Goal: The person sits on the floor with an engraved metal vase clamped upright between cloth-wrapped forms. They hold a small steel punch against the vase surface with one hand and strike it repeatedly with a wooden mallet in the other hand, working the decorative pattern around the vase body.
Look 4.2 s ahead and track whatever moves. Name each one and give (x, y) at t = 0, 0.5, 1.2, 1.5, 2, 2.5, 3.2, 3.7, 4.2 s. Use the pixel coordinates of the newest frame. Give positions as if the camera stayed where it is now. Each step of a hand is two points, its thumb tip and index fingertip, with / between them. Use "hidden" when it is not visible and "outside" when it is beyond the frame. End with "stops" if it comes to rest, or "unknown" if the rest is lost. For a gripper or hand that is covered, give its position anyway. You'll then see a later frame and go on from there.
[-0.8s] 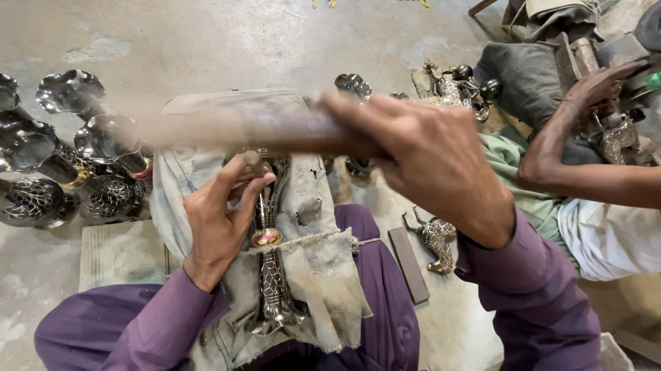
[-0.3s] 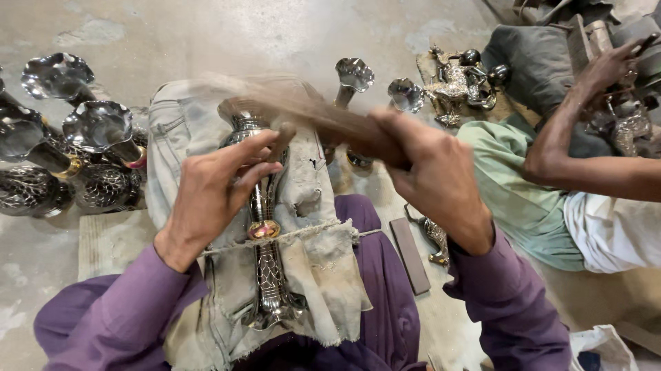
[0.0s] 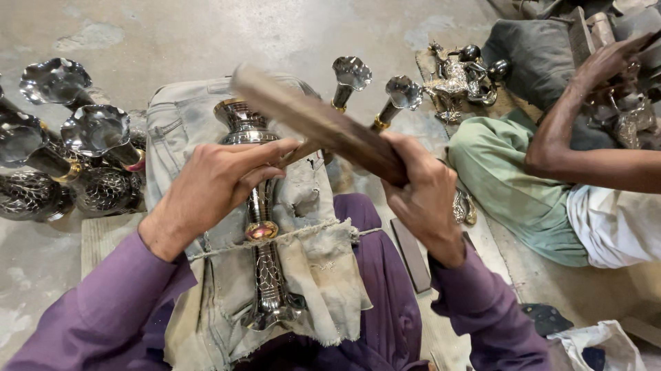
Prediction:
long flat wooden mallet: (322, 126) (356, 148) (365, 198) (227, 333) (329, 278) (420, 193) (389, 195) (376, 221) (402, 238)
small engraving punch: (294, 155) (307, 161) (244, 174) (255, 236) (224, 192) (296, 143) (310, 190) (312, 196) (314, 196)
left hand: (281, 173)/(298, 141) (283, 170)/(311, 153) (242, 204)/(236, 165) (270, 258)/(257, 225) (240, 219)/(223, 178) (277, 162)/(301, 135) (283, 180)/(321, 179) stops
right hand: (380, 169)/(384, 140) (375, 196)/(385, 171) (348, 252)/(355, 231) (314, 323)/(302, 292) (338, 298)/(338, 278) (347, 237)/(355, 231) (361, 201)/(370, 203) stops

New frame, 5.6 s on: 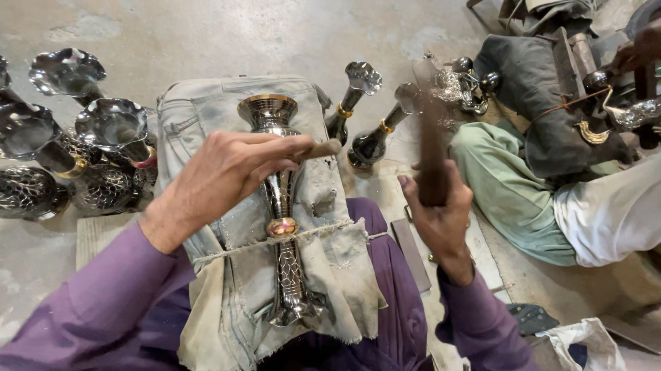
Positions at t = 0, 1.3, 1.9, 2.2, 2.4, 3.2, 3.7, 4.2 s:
long flat wooden mallet: (432, 139) (264, 71) (290, 102) (345, 81) (346, 147) (446, 160) (440, 225) (462, 227)
small engraving punch: (313, 153) (250, 136) (240, 144) (296, 141) (315, 154) (319, 167) (320, 187) (321, 185)
left hand: (291, 167)/(313, 143) (261, 157)/(247, 121) (261, 161)/(237, 137) (287, 164)/(295, 127) (294, 173)/(316, 142) (291, 176)/(320, 152) (281, 178)/(322, 175) (274, 176)/(325, 170)
right hand: (402, 184)/(415, 168) (385, 102)/(344, 48) (389, 89)/(328, 51) (391, 143)/(395, 93) (389, 187)/(387, 151) (403, 195)/(412, 173) (399, 212)/(408, 197) (401, 210)/(414, 203)

